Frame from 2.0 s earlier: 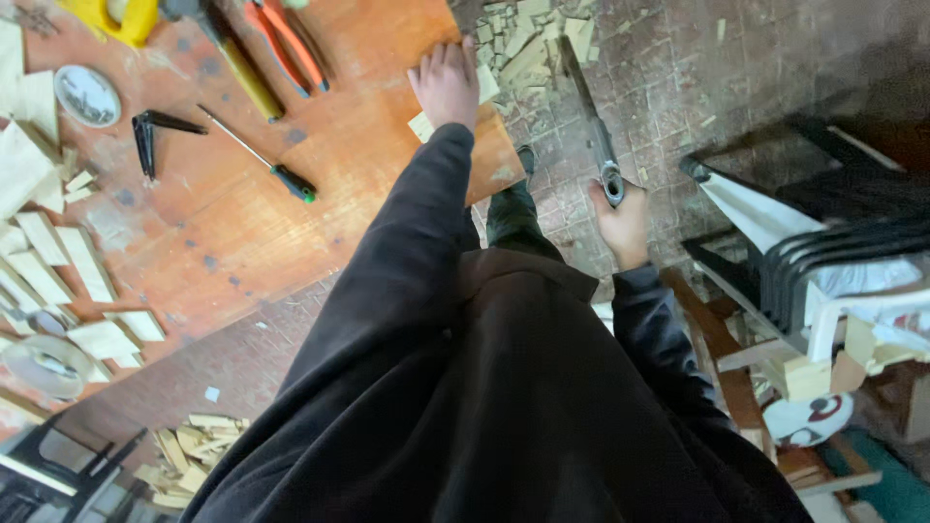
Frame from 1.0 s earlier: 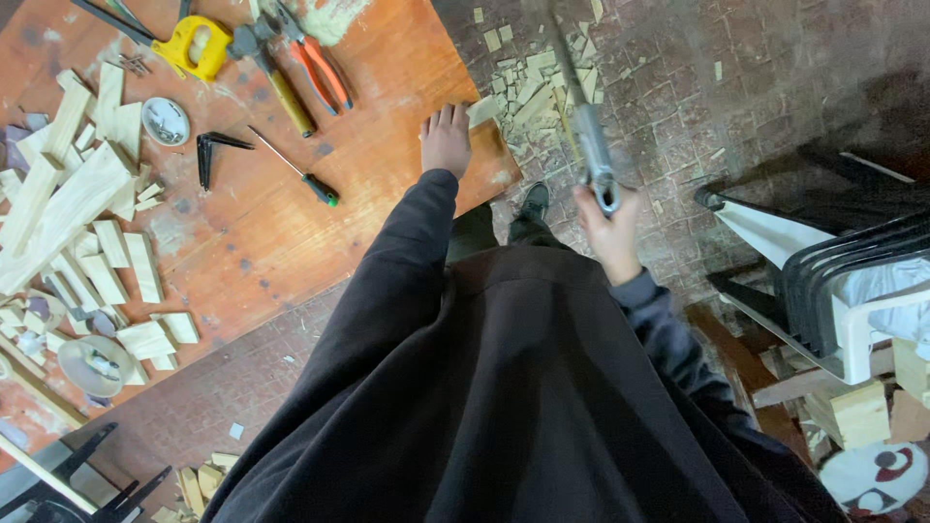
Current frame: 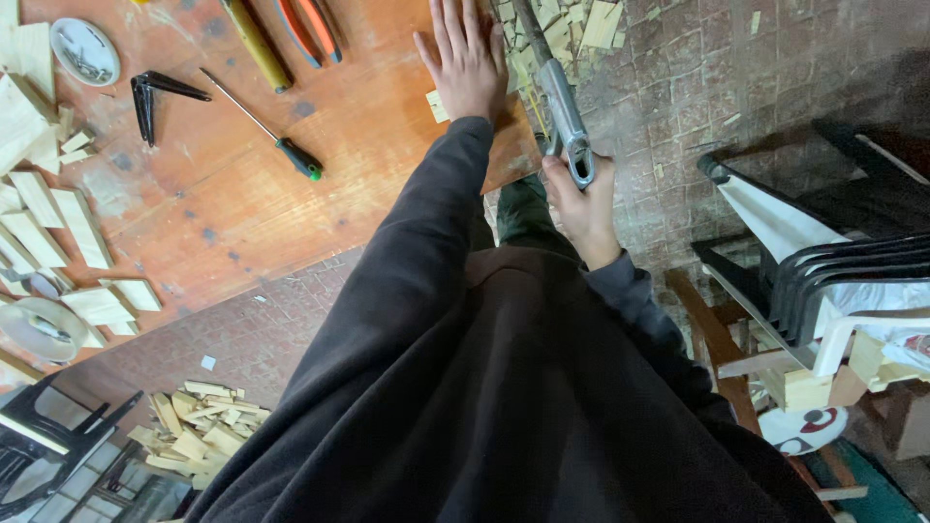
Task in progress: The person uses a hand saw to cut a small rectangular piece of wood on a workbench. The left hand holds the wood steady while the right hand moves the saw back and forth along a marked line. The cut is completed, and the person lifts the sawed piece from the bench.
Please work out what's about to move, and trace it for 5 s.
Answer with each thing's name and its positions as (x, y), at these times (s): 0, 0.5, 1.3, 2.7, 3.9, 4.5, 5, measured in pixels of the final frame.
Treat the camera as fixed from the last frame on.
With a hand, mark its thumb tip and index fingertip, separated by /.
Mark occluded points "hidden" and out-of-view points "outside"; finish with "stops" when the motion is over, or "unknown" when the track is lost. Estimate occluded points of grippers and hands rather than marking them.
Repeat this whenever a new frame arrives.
gray-handled hacksaw: (554, 81) (551, 81) (531, 40) (506, 2) (564, 102) (534, 24) (536, 43)
left hand: (499, 28)/outside (505, 24)/outside (489, 27)/outside (487, 41)/(483, 58) (483, 27)/(481, 53) (484, 27)/(482, 55) (481, 32)/(481, 61)
right hand: (546, 158)/(566, 177) (542, 160)/(565, 187) (517, 109)/(538, 146) (497, 42)/(506, 64) (556, 186)/(565, 221) (515, 78)/(522, 112) (524, 90)/(531, 118)

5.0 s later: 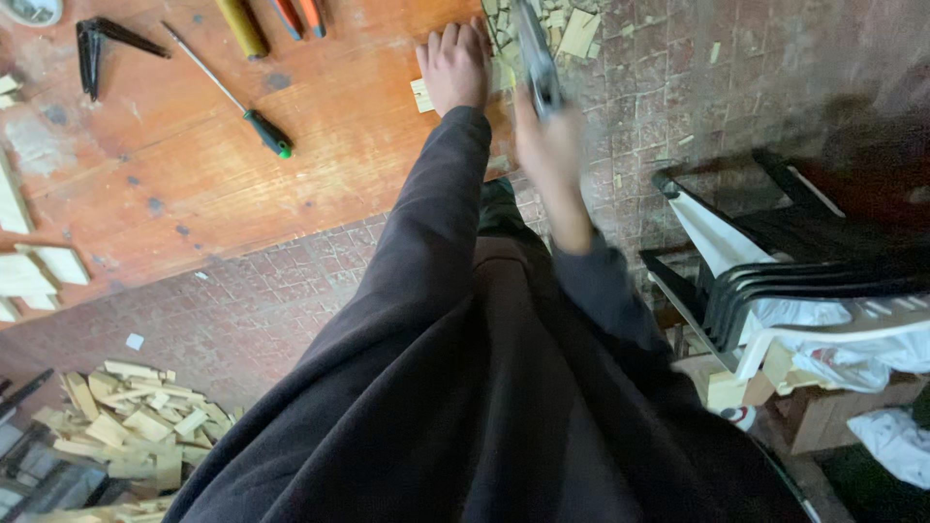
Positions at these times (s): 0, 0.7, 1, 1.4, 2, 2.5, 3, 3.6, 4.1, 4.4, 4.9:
gray-handled hacksaw: (535, 46) (557, 101) (515, 6) outside (506, 25) (509, 15) (565, 92) (540, 67) (503, 26) (547, 95) (525, 64)
left hand: (477, 26)/(473, 55) (477, 23)/(473, 53) (479, 29)/(474, 52) (486, 25)/(474, 57) (478, 20)/(472, 55) (480, 16)/(474, 52) (480, 15)/(474, 53) (478, 26)/(476, 56) (475, 25)/(473, 59) (478, 20)/(474, 51) (475, 49)/outside
right hand: (518, 92)/(522, 121) (544, 187)/(551, 235) (498, 35)/(506, 45) (514, 19)/(494, 65) (520, 20)/(506, 53) (525, 6)/(512, 58) (609, 154)/(563, 202) (580, 107)/(534, 173) (520, 39)/(498, 97) (585, 159)/(538, 205) (562, 131)/(533, 178)

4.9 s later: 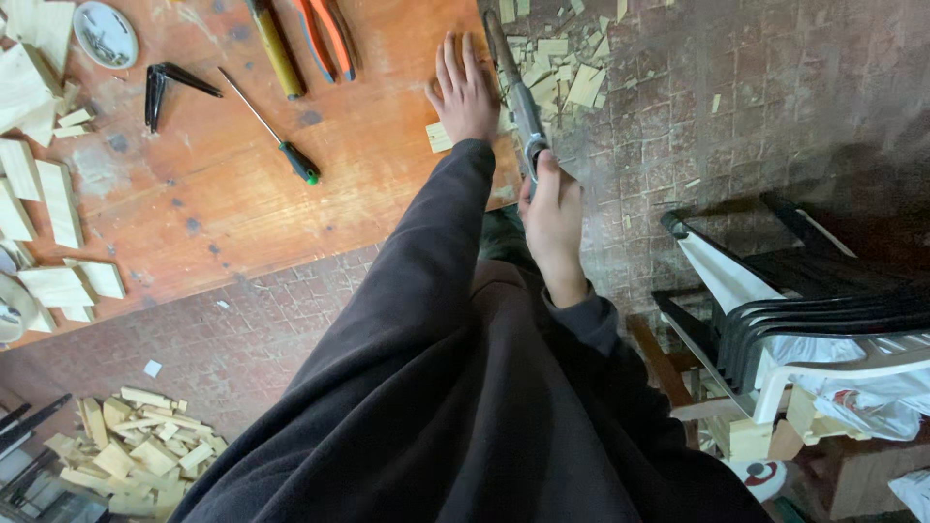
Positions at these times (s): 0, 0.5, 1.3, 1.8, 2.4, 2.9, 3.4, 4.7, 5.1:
gray-handled hacksaw: (520, 99) (520, 68) (518, 97) (532, 115) (521, 116) (511, 83) (507, 76) (500, 59) (504, 58)
left hand: (481, 93)/(466, 36) (479, 83)/(468, 35) (483, 89)/(471, 37) (484, 83)/(473, 40) (485, 82)/(472, 39) (489, 94)/(476, 45) (495, 88)/(488, 45) (475, 88)/(466, 32) (485, 78)/(469, 64)
right hand: (554, 156)/(529, 199) (546, 98)/(516, 135) (524, 163)/(536, 142) (565, 167)/(530, 207) (545, 175)/(518, 214) (533, 129)/(503, 174) (525, 114)/(499, 153) (522, 97)/(498, 138) (532, 97)/(506, 129)

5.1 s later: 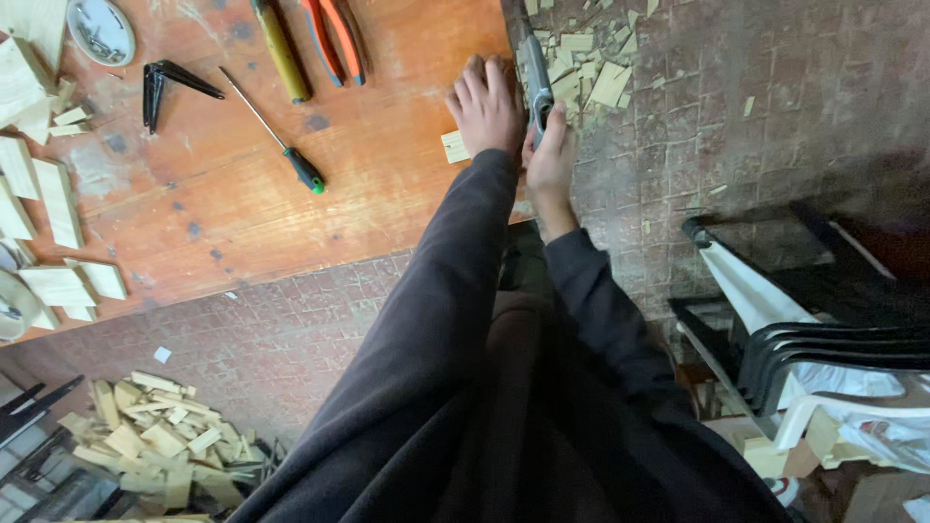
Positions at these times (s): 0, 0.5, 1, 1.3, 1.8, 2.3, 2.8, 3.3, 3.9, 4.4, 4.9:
gray-handled hacksaw: (533, 61) (527, 67) (528, 66) (530, 71) (529, 64) (530, 53) (529, 76) (551, 82) (544, 91) (556, 105) (562, 129)
left hand: (510, 80)/(493, 64) (511, 93)/(508, 105) (514, 87)/(511, 104) (517, 100)/(511, 106) (515, 78)/(509, 105) (513, 81)/(507, 109) (507, 74)/(504, 104) (513, 79)/(510, 107) (513, 73)/(511, 101) stops
right hand: (563, 105)/(532, 138) (550, 117)/(527, 151) (551, 116)/(526, 152) (550, 112)/(527, 151) (553, 112)/(528, 151) (558, 88)/(524, 142) (544, 152)/(553, 137) (560, 156)/(560, 145) (583, 117)/(541, 167) (550, 161)/(550, 178) (564, 184)/(564, 214)

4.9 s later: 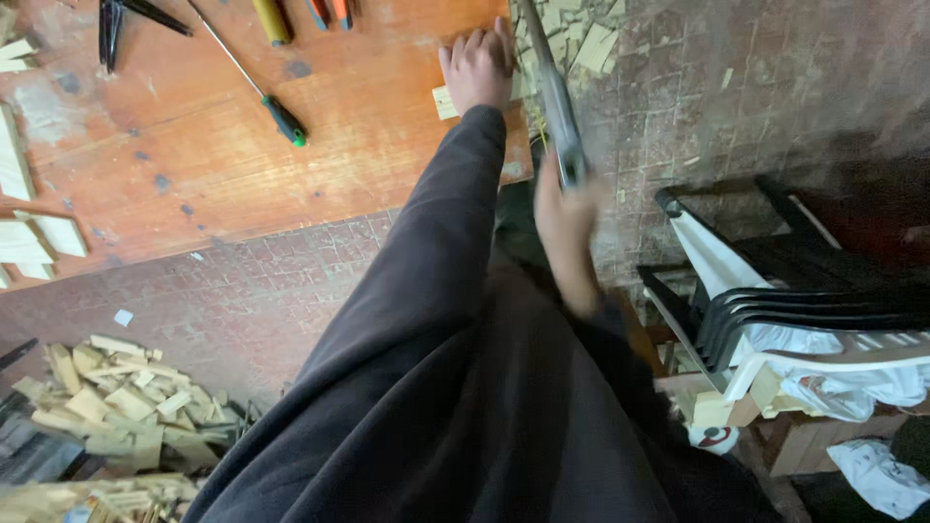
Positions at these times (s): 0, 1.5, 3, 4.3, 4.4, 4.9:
gray-handled hacksaw: (554, 90) (534, 73) (537, 40) (535, 28) (537, 11) (545, 48)
left hand: (503, 22)/(499, 57) (493, 29)/(493, 59) (510, 28)/(510, 37) stops
right hand: (552, 149)/(550, 179) (521, 112)/(527, 140) (563, 70)/(541, 98) (538, 108)/(546, 110) (564, 68)/(535, 108) (567, 134)/(570, 135)

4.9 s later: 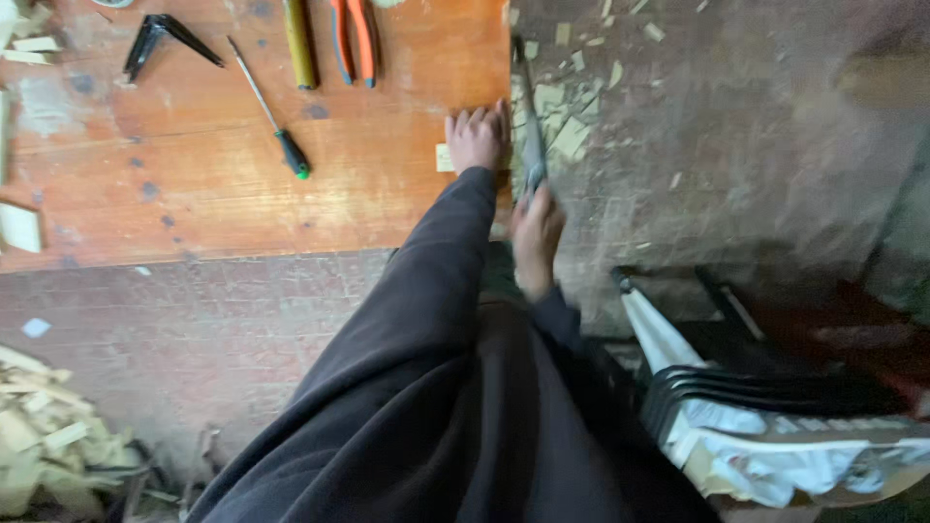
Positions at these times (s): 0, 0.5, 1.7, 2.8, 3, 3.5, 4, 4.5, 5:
gray-handled hacksaw: (532, 134) (549, 152) (550, 169) (550, 161) (541, 129) (527, 131) (526, 136) (531, 126) (533, 123)
right hand: (543, 207)/(545, 208) (531, 221)/(536, 202) (561, 225)/(523, 251) (571, 198)/(527, 243) (554, 152)/(522, 182) (528, 155)/(521, 148) (552, 187)/(519, 200) (549, 159)/(513, 185) (554, 149)/(528, 188)

